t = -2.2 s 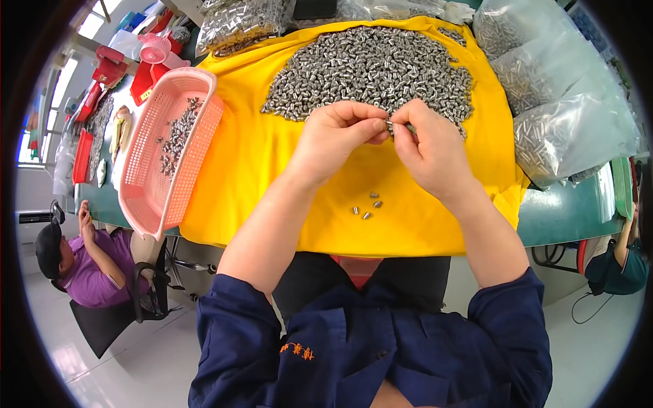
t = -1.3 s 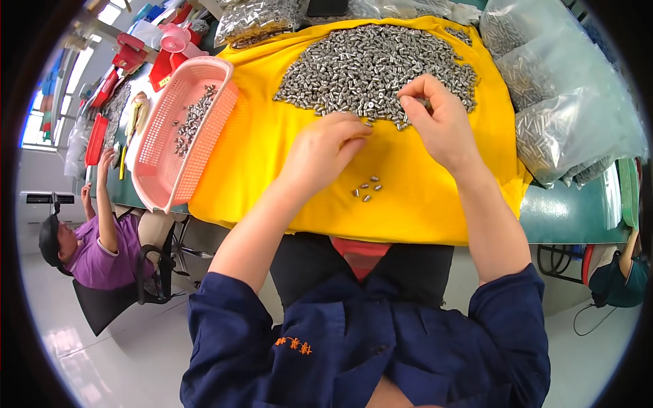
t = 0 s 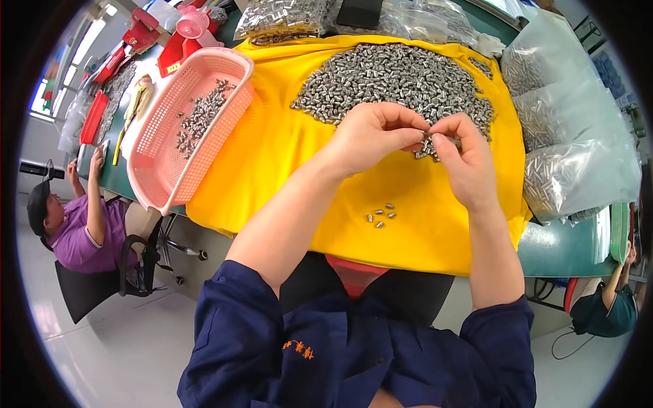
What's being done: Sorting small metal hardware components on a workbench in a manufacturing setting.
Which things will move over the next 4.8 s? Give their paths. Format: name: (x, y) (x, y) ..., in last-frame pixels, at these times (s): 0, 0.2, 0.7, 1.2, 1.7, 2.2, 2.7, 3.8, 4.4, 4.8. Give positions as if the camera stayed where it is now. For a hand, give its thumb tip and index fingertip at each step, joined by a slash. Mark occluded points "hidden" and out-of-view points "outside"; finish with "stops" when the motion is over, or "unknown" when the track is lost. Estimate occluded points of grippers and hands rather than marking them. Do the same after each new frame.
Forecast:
thin metal pin gauge with green handle: (437, 135) (437, 136) (429, 136) (441, 129) (440, 139) (452, 127) (448, 129) (425, 147) (429, 140) (427, 141)
small silver metal part: (425, 134) (424, 135) (418, 135) (420, 123) (425, 134) (390, 146) (379, 217) stops
small silver metal part: hidden hidden hidden hidden hidden hidden (366, 138) (409, 144) (407, 136) (410, 137)
left hand: (417, 133)/(423, 127) (416, 136)/(423, 129) (416, 141)/(422, 130) (413, 122)/(418, 116) (418, 131)/(423, 127) (377, 154)/(383, 148) (358, 140)/(359, 133) (402, 146)/(407, 137) (396, 136)/(405, 127) (400, 134)/(406, 128)
right hand: (435, 137)/(434, 134) (435, 139)/(436, 134) (428, 138)/(430, 137) (439, 133)/(435, 127) (435, 139)/(436, 135) (443, 126)/(443, 126) (439, 128)/(439, 125) (418, 148)/(424, 145) (424, 139)/(426, 134) (424, 142)/(424, 137)

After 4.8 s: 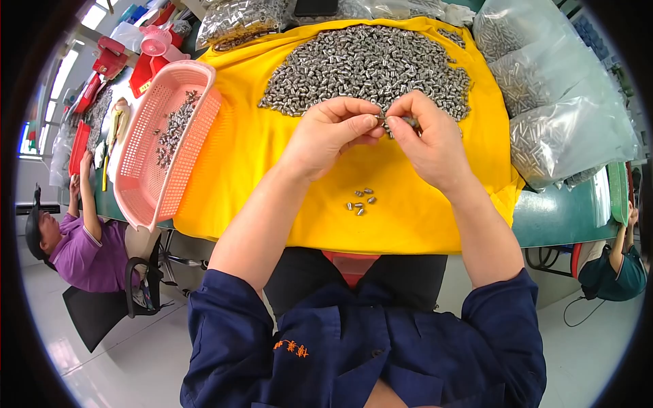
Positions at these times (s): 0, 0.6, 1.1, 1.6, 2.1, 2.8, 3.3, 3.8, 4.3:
thin metal pin gauge with green handle: (398, 119) (417, 104) (407, 109) (402, 112) (401, 118) (394, 126) (401, 118) stops
small silver metal part: (379, 117) (357, 143) (361, 188) stops
small silver metal part: hidden hidden (363, 126) (358, 132) (374, 121) (378, 126) (374, 118) stops
left hand: (368, 116)/(375, 109) (351, 147)/(354, 141) (359, 129)/(360, 123) (354, 135)/(351, 130) (368, 123)/(372, 116) (373, 127)/(375, 119) (365, 121)/(371, 112) stops
right hand: (395, 121)/(395, 116) (401, 106)/(402, 106) (395, 110)/(397, 107) (393, 114)/(394, 111) (397, 116)/(398, 113) (389, 129)/(393, 126) (399, 118)/(401, 114) (392, 120)/(393, 117) (391, 119)/(393, 117)

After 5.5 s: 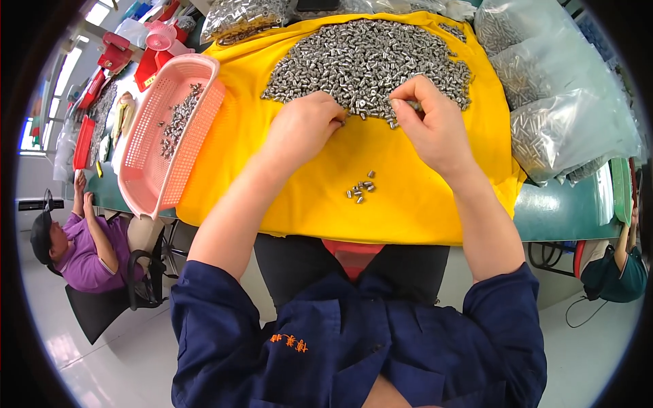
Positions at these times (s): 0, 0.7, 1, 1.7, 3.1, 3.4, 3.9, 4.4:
thin metal pin gauge with green handle: (406, 103) (401, 112) (397, 115) (399, 111) (423, 91) (416, 95) (411, 97) (403, 108)
small silver metal part: (343, 121) (373, 113) (377, 114) (371, 108) (360, 178) stops
small silver metal part: hidden hidden hidden hidden hidden (367, 112) (378, 116) (384, 109)
left hand: (338, 121)/(340, 113) (370, 116)/(371, 106) (372, 119)/(374, 110) (365, 108)/(371, 103) (362, 151)/(365, 143) (364, 117)/(360, 111) (370, 120)/(372, 114) (376, 111)/(381, 101)
right hand: (398, 103)/(398, 98) (393, 112)/(395, 109) (391, 117)/(393, 114) (392, 112)/(394, 111) (412, 92)/(413, 89) (407, 96)/(406, 92) (403, 99)/(403, 97) (398, 109)/(400, 108)

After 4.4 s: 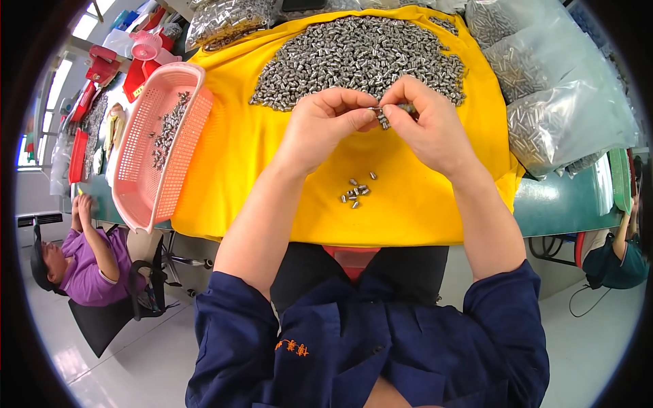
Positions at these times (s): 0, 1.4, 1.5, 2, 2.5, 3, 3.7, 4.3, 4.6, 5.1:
thin metal pin gauge with green handle: (394, 107) (391, 107) (393, 109) (421, 82) (412, 86) (405, 91) (395, 110) (385, 114) (395, 106) (392, 108)
small silver metal part: (374, 109) (370, 106) (372, 108) (371, 159) (382, 192) stops
small silver metal part: hidden hidden hidden hidden (389, 124) (371, 133) (375, 112) (373, 114) (365, 103) (372, 105)
left hand: (366, 112)/(371, 100) (360, 104)/(366, 95) (363, 106)/(370, 99) (366, 160)/(368, 155) (384, 131)/(377, 122) (365, 138)/(363, 128) (368, 114)/(375, 105) (369, 117)/(370, 108) (358, 106)/(360, 101) (359, 103)/(370, 97)
right hand: (389, 109)/(391, 108) (387, 107)/(387, 104) (388, 110)/(388, 106) (413, 82)/(412, 83) (401, 87)/(402, 83) (396, 90)/(398, 88) (389, 110)/(390, 106) (383, 115)/(386, 111) (388, 106)/(390, 101) (389, 108)/(388, 104)

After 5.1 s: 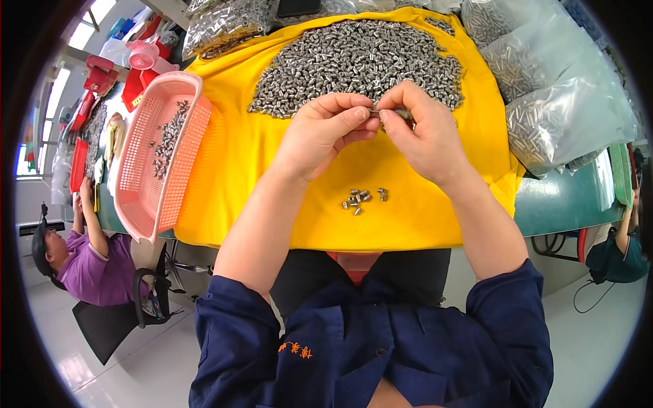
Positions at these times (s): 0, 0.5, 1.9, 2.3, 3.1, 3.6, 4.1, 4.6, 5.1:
thin metal pin gauge with green handle: (391, 113) (403, 102) (393, 111) (389, 117) (393, 109) (391, 116) (412, 95) (402, 102) (393, 113)
small silver metal part: (370, 111) (359, 105) (386, 188) stops
small silver metal part: hidden hidden (372, 115) (374, 116) (368, 108) (374, 113) (384, 198) (386, 193) (386, 193)
left hand: (358, 108)/(368, 102) (346, 102)/(353, 97) (363, 116)/(367, 107) (367, 117)/(369, 109) (357, 108)/(367, 101) (366, 112)/(372, 105) (374, 190)/(380, 182) (360, 125)/(364, 121) (367, 118)/(369, 106)
right hand: (387, 113)/(387, 109) (395, 103)/(394, 99) (389, 113)/(388, 110) (384, 117)/(388, 113) (387, 111)/(386, 107) (386, 117)/(387, 112) (402, 97)/(401, 92) (394, 104)/(394, 99) (388, 114)/(388, 111)

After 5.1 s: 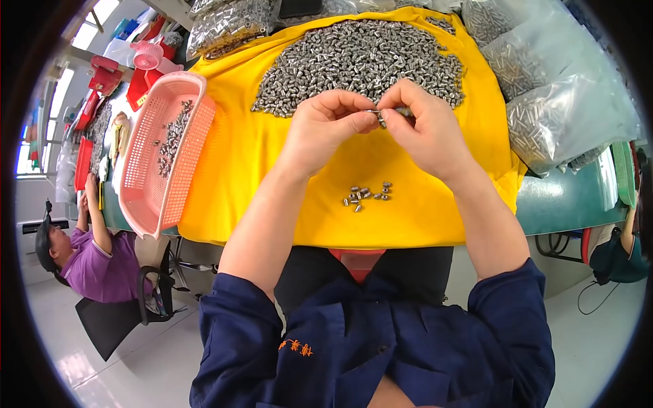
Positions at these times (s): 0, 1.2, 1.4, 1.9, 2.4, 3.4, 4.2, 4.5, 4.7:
thin metal pin gauge with green handle: (393, 111) (391, 113) (388, 115) (416, 84) (410, 87) (391, 110) stops
small silver metal part: (374, 112) (370, 112) (371, 114) (393, 220) stops
small silver metal part: hidden hidden hidden hidden (382, 125) (379, 111) (374, 106) (370, 110) (372, 111)
left hand: (368, 116)/(370, 104) (361, 110)/(366, 103) (364, 114)/(366, 108) (377, 184)/(383, 172) (379, 132)/(383, 123) (369, 114)/(373, 103) (367, 108)/(368, 99) (366, 112)/(367, 102) (366, 114)/(367, 103)
right hand: (389, 112)/(388, 109) (387, 114)/(386, 111) (382, 116)/(386, 113) (405, 85)/(405, 86) (401, 88)/(400, 85) (387, 111)/(392, 109) stops

